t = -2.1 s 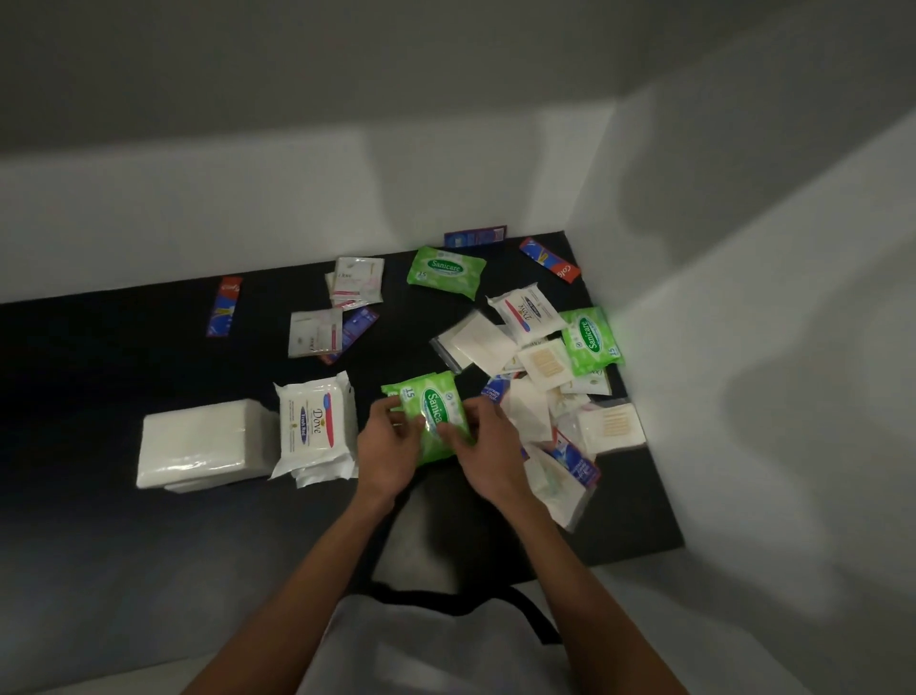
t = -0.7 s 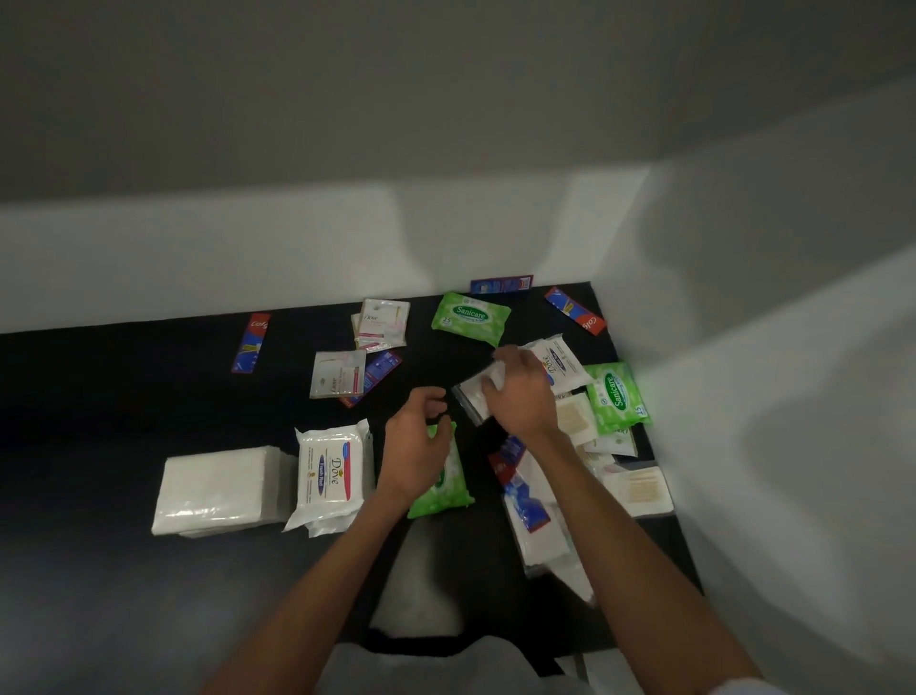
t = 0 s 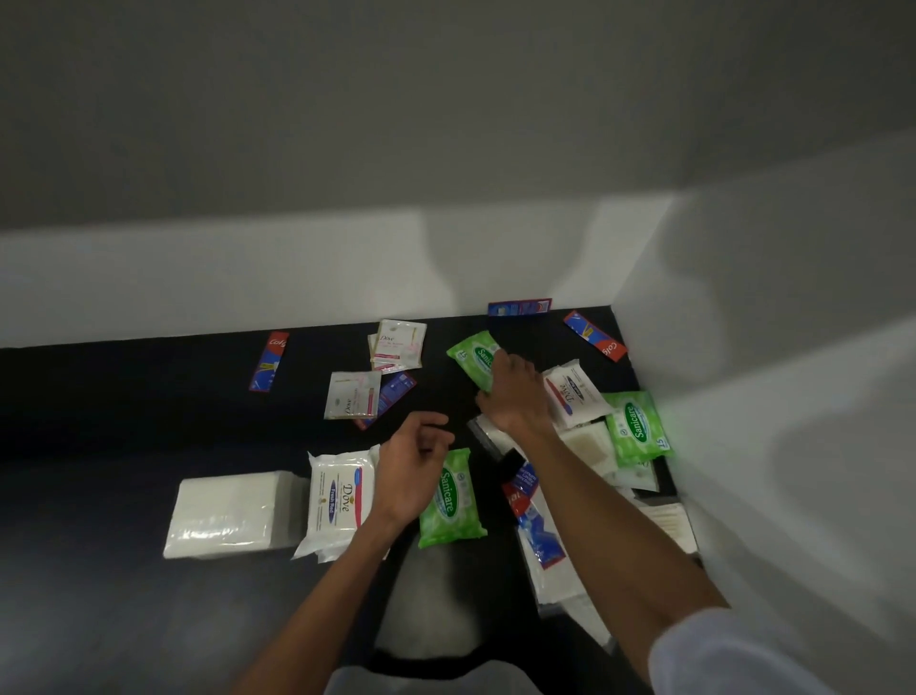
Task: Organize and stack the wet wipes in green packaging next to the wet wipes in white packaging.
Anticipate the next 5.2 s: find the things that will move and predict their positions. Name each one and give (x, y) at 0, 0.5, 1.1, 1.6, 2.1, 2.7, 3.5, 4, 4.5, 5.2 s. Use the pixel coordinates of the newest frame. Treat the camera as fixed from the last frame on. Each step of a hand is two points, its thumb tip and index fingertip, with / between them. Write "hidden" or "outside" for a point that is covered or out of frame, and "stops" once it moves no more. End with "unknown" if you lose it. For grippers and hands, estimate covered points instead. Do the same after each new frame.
green wet wipes pack: (479, 360) (469, 389) (453, 476) (443, 489) (447, 488) (441, 498) stops
white wet wipes pack: (574, 393) (574, 393) (574, 393) (574, 393) (574, 393) (564, 399) (516, 454) (470, 468) (369, 468) (339, 487)
left hand: (442, 442)/(444, 421) (446, 409)/(445, 408) (448, 468)/(430, 446) (433, 503)/(424, 462) (452, 511)/(435, 457) (445, 503)/(447, 460) (473, 429)/(461, 394) (470, 446)/(466, 427) (355, 465)/(335, 450) (321, 502)/(312, 453)
right hand: (478, 397)/(497, 360) (462, 424)/(491, 401) (470, 471)/(483, 442) (461, 486)/(472, 454) (462, 486)/(468, 457) (552, 412)/(594, 379) (535, 492)/(514, 419) (499, 467)/(491, 387) (368, 487)/(392, 460) (339, 490)/(357, 475)

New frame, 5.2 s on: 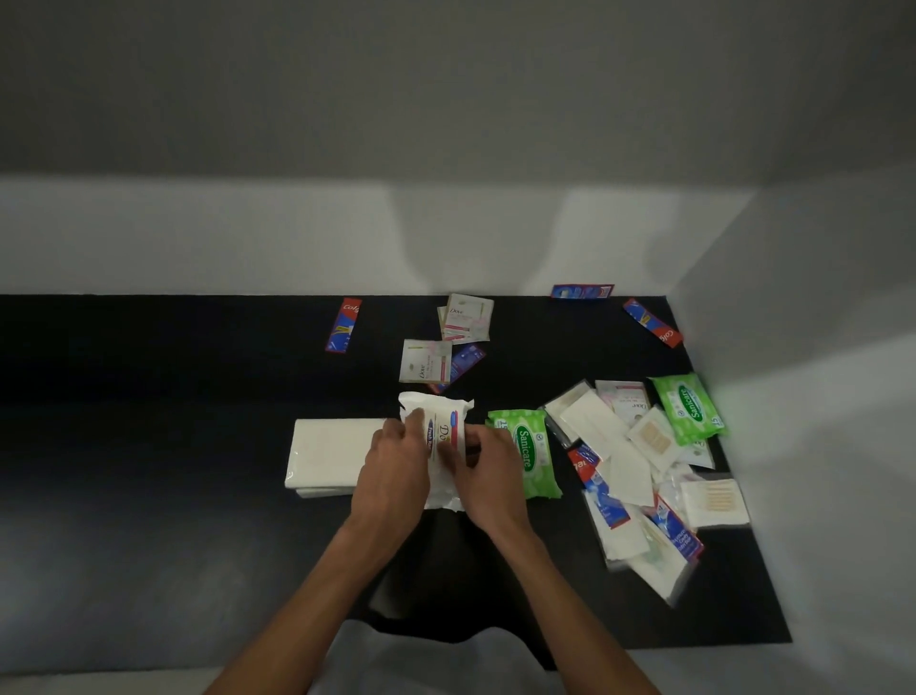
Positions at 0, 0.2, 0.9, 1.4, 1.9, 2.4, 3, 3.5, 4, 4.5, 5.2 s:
green wet wipes pack: (688, 407) (688, 407) (688, 407) (684, 401) (669, 406) (650, 421) (660, 416) (591, 427) (534, 442) stops
left hand: (425, 449)/(415, 405) (428, 463)/(418, 406) (485, 419)/(478, 384) (600, 425)/(607, 400) (611, 428)/(617, 412) (617, 426)/(626, 413) (669, 426)/(671, 392) (578, 421)/(566, 400) (529, 466)/(501, 421) (539, 471)/(514, 423) (530, 486)/(533, 439)
right hand: (442, 440)/(453, 429) (443, 440)/(455, 425) (516, 424)/(520, 401) (697, 414)/(713, 403) (669, 420)/(712, 403) (661, 437)/(678, 408) (674, 433)/(699, 384) (615, 437)/(630, 421) (555, 443)/(561, 422) (549, 448)/(555, 418) (555, 456)/(555, 434)

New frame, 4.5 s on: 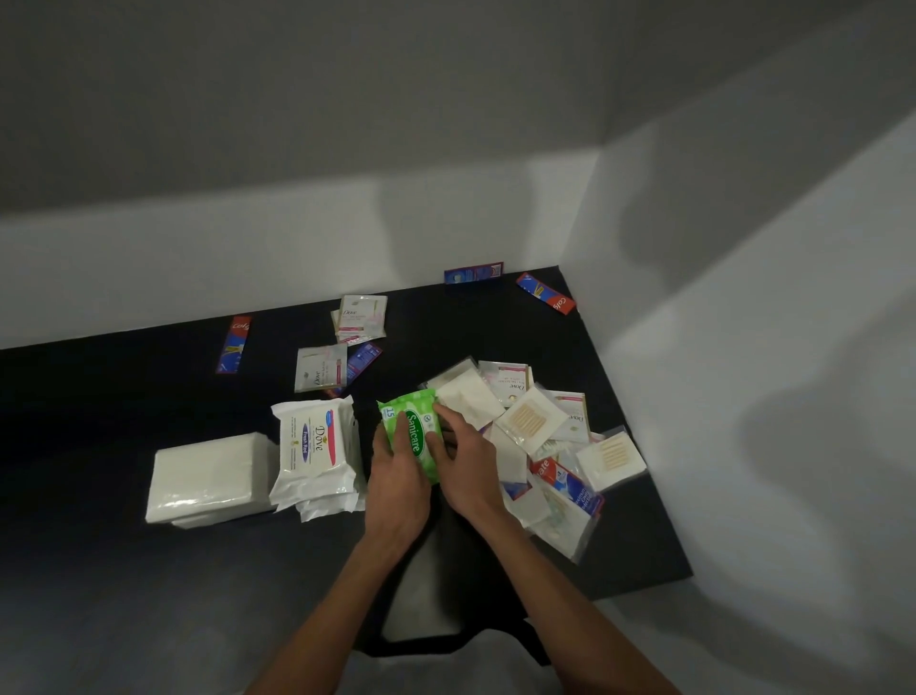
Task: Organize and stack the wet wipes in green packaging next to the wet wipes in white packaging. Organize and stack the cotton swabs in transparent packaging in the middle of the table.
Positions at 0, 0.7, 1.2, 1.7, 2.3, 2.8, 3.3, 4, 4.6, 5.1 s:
clear cotton swab packet: (531, 420) (531, 420) (533, 411) (551, 413) (562, 411) (560, 436) (572, 426) (537, 471) (469, 568) (395, 586)
clear cotton swab packet: (469, 397) (469, 397) (469, 397) (469, 397) (484, 404) (486, 400) (494, 376) (489, 488) (445, 525) hidden
left hand: (425, 456)/(396, 413) (420, 473)/(418, 425) (429, 446)/(428, 419) (462, 442)/(472, 418) (486, 390)/(512, 373) (476, 409)/(499, 388) (505, 362)/(501, 354) (510, 481)/(515, 451) (430, 523)/(447, 513) (398, 559)/(408, 533)
right hand: (430, 431)/(437, 401) (439, 438)/(439, 417) (516, 404)/(539, 389) (538, 423)/(566, 398) (561, 420)/(574, 406) (557, 439)/(566, 425) (574, 437)/(583, 423) (544, 463)/(542, 454) (497, 542)/(501, 542) (464, 524)/(482, 522)

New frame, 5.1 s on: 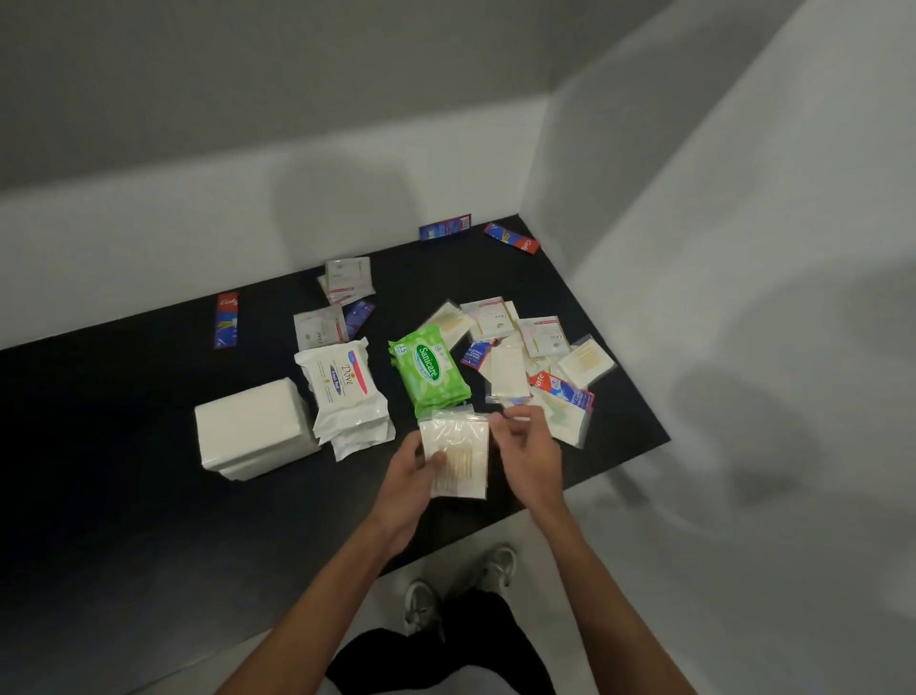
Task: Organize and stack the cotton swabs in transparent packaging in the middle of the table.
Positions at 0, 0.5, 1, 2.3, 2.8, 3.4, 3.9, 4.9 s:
clear cotton swab packet: (458, 456) (433, 465) (427, 452) hidden hidden hidden hidden hidden
clear cotton swab packet: (505, 371) (503, 369) (511, 403) (462, 464) (468, 453) (483, 459) (483, 459) hidden
clear cotton swab packet: (531, 406) (531, 406) (531, 406) (531, 406) (531, 406) (530, 403) (519, 434) (469, 454)
left hand: (441, 459)/(444, 438) (413, 468)/(418, 445) (406, 453)/(412, 433) (452, 473)/(449, 472) (461, 466)/(434, 442) (442, 467)/(442, 444) (503, 477)/(504, 425) (463, 469)/(437, 434)
right hand: (493, 418)/(506, 415) (500, 412)/(502, 385) (529, 371)/(537, 358) (491, 457)/(481, 441) (494, 434)/(496, 417) (523, 423)/(553, 391) (520, 435)/(539, 407) (493, 458)/(496, 430)

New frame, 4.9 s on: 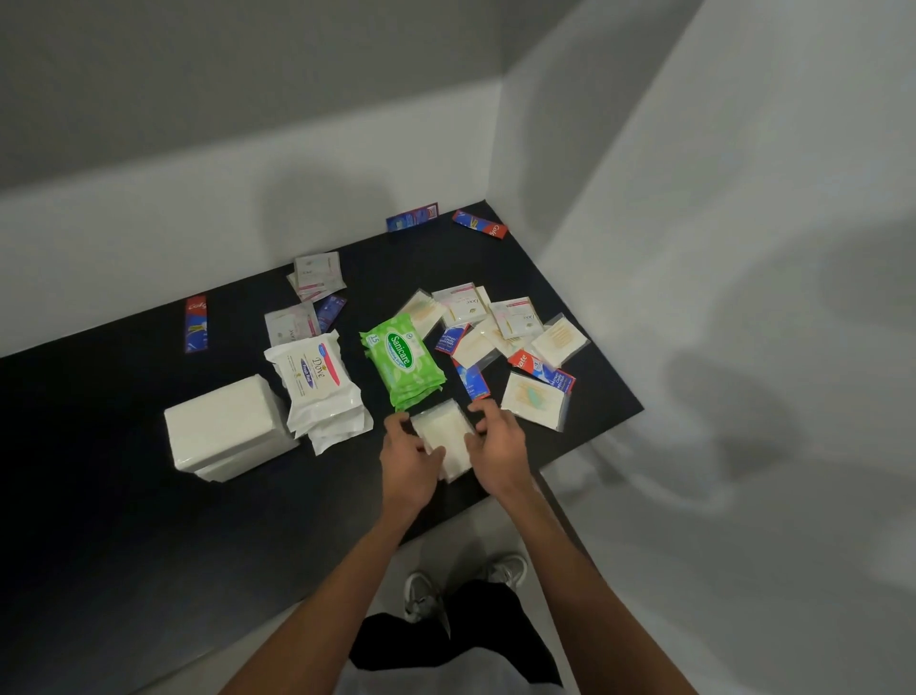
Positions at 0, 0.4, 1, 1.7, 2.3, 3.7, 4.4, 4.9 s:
clear cotton swab packet: (445, 437) (446, 436) (465, 428) stops
clear cotton swab packet: (558, 340) (558, 340) (558, 340) (561, 338) (583, 333) (496, 360) (479, 354) (482, 348)
clear cotton swab packet: (475, 345) (475, 345) (475, 345) (475, 345) (475, 345) (475, 345) (485, 347) (514, 324)
left hand: (441, 452)/(413, 420) (440, 453)/(431, 426) (470, 405)/(480, 394) (495, 330)/(488, 329) (503, 332)/(502, 344) (488, 370)/(482, 353) (466, 365)/(462, 345) (469, 357)/(467, 341)
right hand: (470, 439)/(471, 412) (466, 437)/(464, 421) (534, 390)/(536, 371) (544, 357)/(560, 334) (575, 345)/(586, 338) (523, 336)/(529, 330) (490, 346)/(511, 316) (535, 294)/(532, 287)

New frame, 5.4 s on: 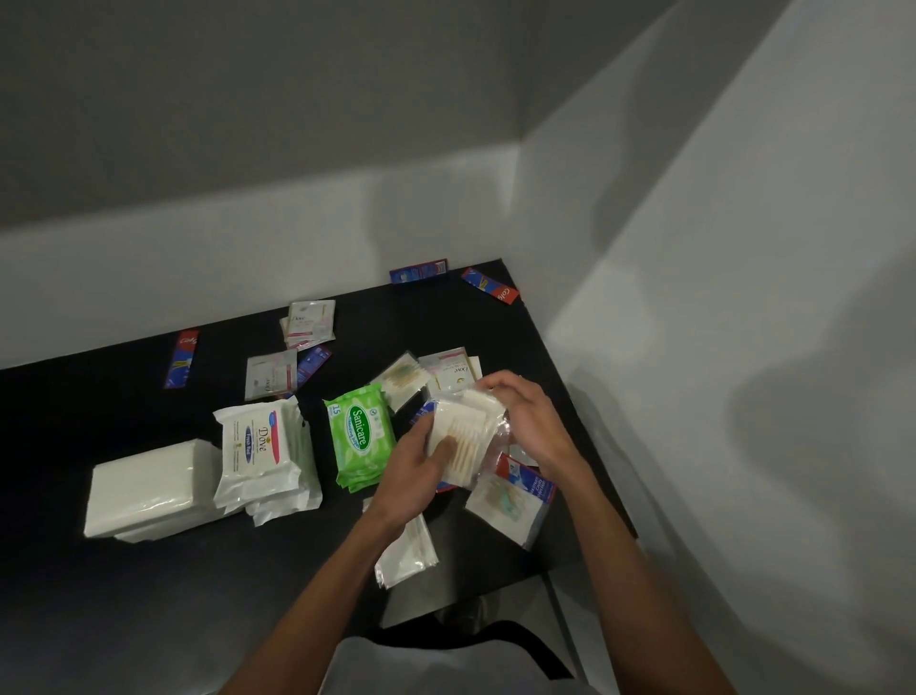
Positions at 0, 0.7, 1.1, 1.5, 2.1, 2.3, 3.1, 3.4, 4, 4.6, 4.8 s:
clear cotton swab packet: (459, 440) (485, 388) (509, 408) (518, 415) (512, 417) (512, 417) (528, 404) (525, 410) (503, 408) (493, 431) (482, 445)
clear cotton swab packet: (401, 380) (401, 380) (404, 381) (404, 376) (454, 320) (477, 339) (504, 416) (509, 425) hidden hidden hidden
left hand: (450, 438)/(455, 417) (469, 378)/(466, 385) (404, 368)/(386, 351) (405, 392)/(388, 358) (447, 332)/(440, 299) (470, 351)/(462, 326) (508, 424)/(478, 407) (493, 424)/(478, 413) (477, 419)/(477, 409) (495, 429)/(485, 413) (476, 430)/(474, 413)
right hand: (493, 385)/(477, 388) (485, 395)/(482, 387) (518, 406)/(521, 394) (526, 415)/(529, 405) (519, 414)/(527, 399) (519, 414)/(527, 398) (503, 423)/(527, 405) (511, 432)/(528, 409) (495, 423)/(509, 414) (503, 435)/(512, 424) (523, 425)/(518, 415)

